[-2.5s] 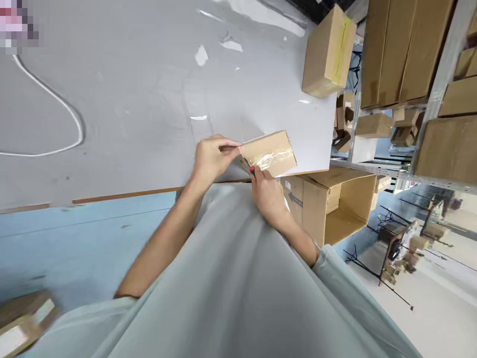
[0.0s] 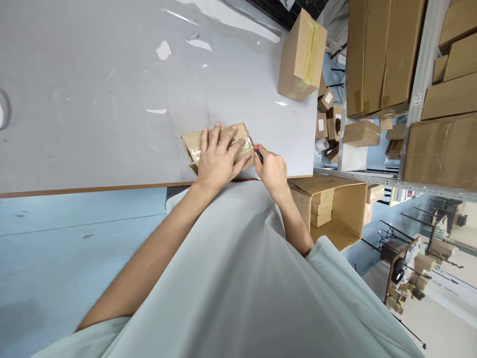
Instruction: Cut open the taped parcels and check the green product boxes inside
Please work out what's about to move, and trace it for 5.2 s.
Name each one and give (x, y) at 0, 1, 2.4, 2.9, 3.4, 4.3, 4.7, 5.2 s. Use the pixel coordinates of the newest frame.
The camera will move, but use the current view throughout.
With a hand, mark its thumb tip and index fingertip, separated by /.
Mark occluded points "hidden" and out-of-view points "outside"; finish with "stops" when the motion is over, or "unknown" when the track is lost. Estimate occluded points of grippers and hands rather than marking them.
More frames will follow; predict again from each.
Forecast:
small taped cardboard parcel: (218, 149) (219, 150) (207, 153) (186, 152) (165, 128) (161, 136) stops
red and black utility knife: (258, 152) (255, 153) (270, 150) (270, 161) stops
left hand: (251, 157)/(249, 142) (253, 151)/(247, 149) (211, 160)/(203, 140) (146, 162)/(120, 147) (107, 118)/(125, 129) (128, 162)/(139, 170) (169, 181)/(155, 172) (136, 157)/(128, 140)
right hand: (257, 153)/(256, 148) (254, 157)/(255, 152) (268, 155)/(271, 149) (228, 139)/(224, 145) (209, 142)/(223, 131) (214, 105)/(216, 118) (201, 116)/(196, 115) (201, 162)/(207, 148)

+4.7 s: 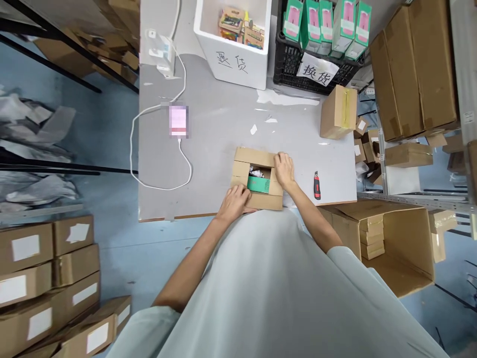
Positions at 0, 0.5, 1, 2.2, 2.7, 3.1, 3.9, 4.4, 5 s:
small taped cardboard parcel: (258, 179) (259, 180) (261, 184) (244, 188) stops
green and pink product box: (259, 184) (259, 184) (253, 184) (247, 159) (218, 163) (191, 166) (178, 175) (160, 183) (163, 185)
left hand: (256, 206)/(250, 201) (246, 192)/(241, 182) (272, 193)/(278, 181) (217, 150)/(215, 152) (190, 163)/(211, 167) (177, 177)/(198, 181) (172, 198)/(185, 186) (172, 212)/(162, 196) (170, 212)/(186, 192)
right hand: (276, 162)/(271, 162) (276, 193)/(278, 183) (273, 204)/(280, 185) (271, 186)/(279, 169) (231, 189)/(237, 160) (206, 149)/(212, 135) (192, 142)/(208, 130) (162, 164)/(201, 134) (156, 175)/(199, 136)

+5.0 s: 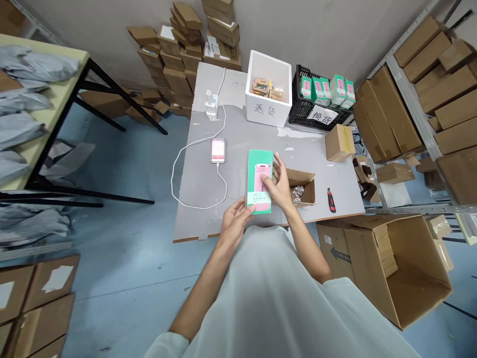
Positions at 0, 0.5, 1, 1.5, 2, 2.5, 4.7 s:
green and pink product box: (260, 182) (260, 185) (256, 183) (262, 188) (263, 187) (266, 184) (292, 194)
left hand: (256, 204)/(252, 196) (252, 207)/(252, 198) (259, 206)/(244, 196) (257, 211)/(256, 202) (261, 212)/(256, 200) (262, 208)/(251, 195) (276, 179)/(277, 178)
right hand: (259, 175)/(271, 154) (261, 177)/(274, 156) (254, 178)/(277, 154) (263, 179)/(271, 155) (264, 177)/(269, 154) (262, 179)/(273, 155) (288, 213)/(297, 196)

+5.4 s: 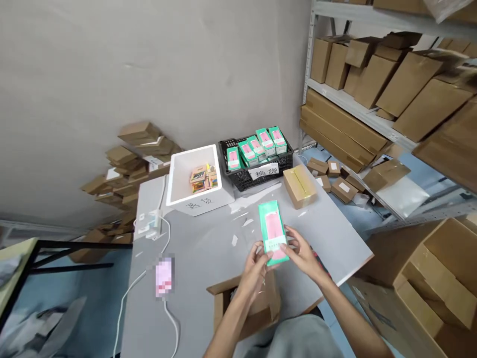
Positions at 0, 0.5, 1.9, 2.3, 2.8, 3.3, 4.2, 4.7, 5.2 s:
small taped cardboard parcel: (246, 303) (246, 303) outside outside hidden hidden hidden outside outside
green and pink product box: (274, 232) (252, 151) hidden hidden hidden hidden hidden hidden hidden
left hand: (273, 252)/(267, 248) (252, 156)/(247, 159) outside outside unknown
right hand: (280, 245)/(282, 226) (255, 156)/(254, 160) unknown

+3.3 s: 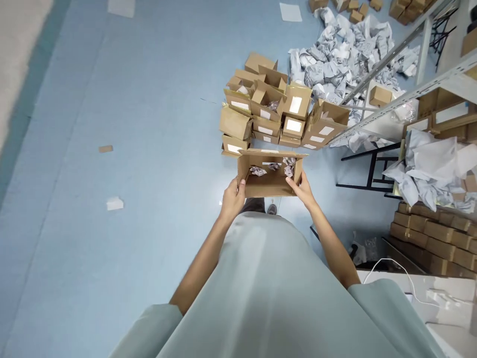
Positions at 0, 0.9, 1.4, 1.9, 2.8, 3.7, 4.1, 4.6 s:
small taped cardboard parcel: (270, 173) (264, 150) (259, 150) (259, 141) hidden hidden hidden hidden
left hand: (243, 181)/(247, 181) (248, 148)/(248, 148) (249, 152)/(248, 152) (248, 156)/(250, 158) (338, 290)/(319, 262) outside outside outside

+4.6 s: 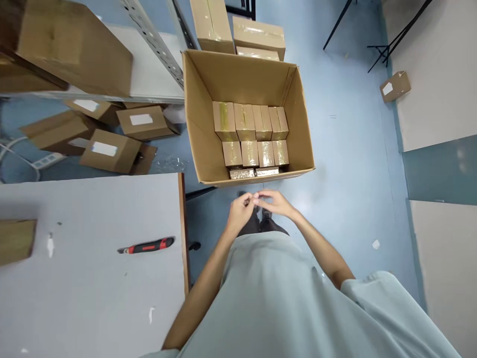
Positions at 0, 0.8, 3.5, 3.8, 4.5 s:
taped parcel with white label: hidden hidden (115, 344) outside outside
taped parcel with white label: hidden hidden (155, 278) (124, 314) outside
left hand: (258, 194)/(255, 205) (255, 176)/(255, 185) outside unknown
right hand: (251, 199)/(250, 199) (261, 173)/(266, 182) (199, 210)/(204, 207) unknown

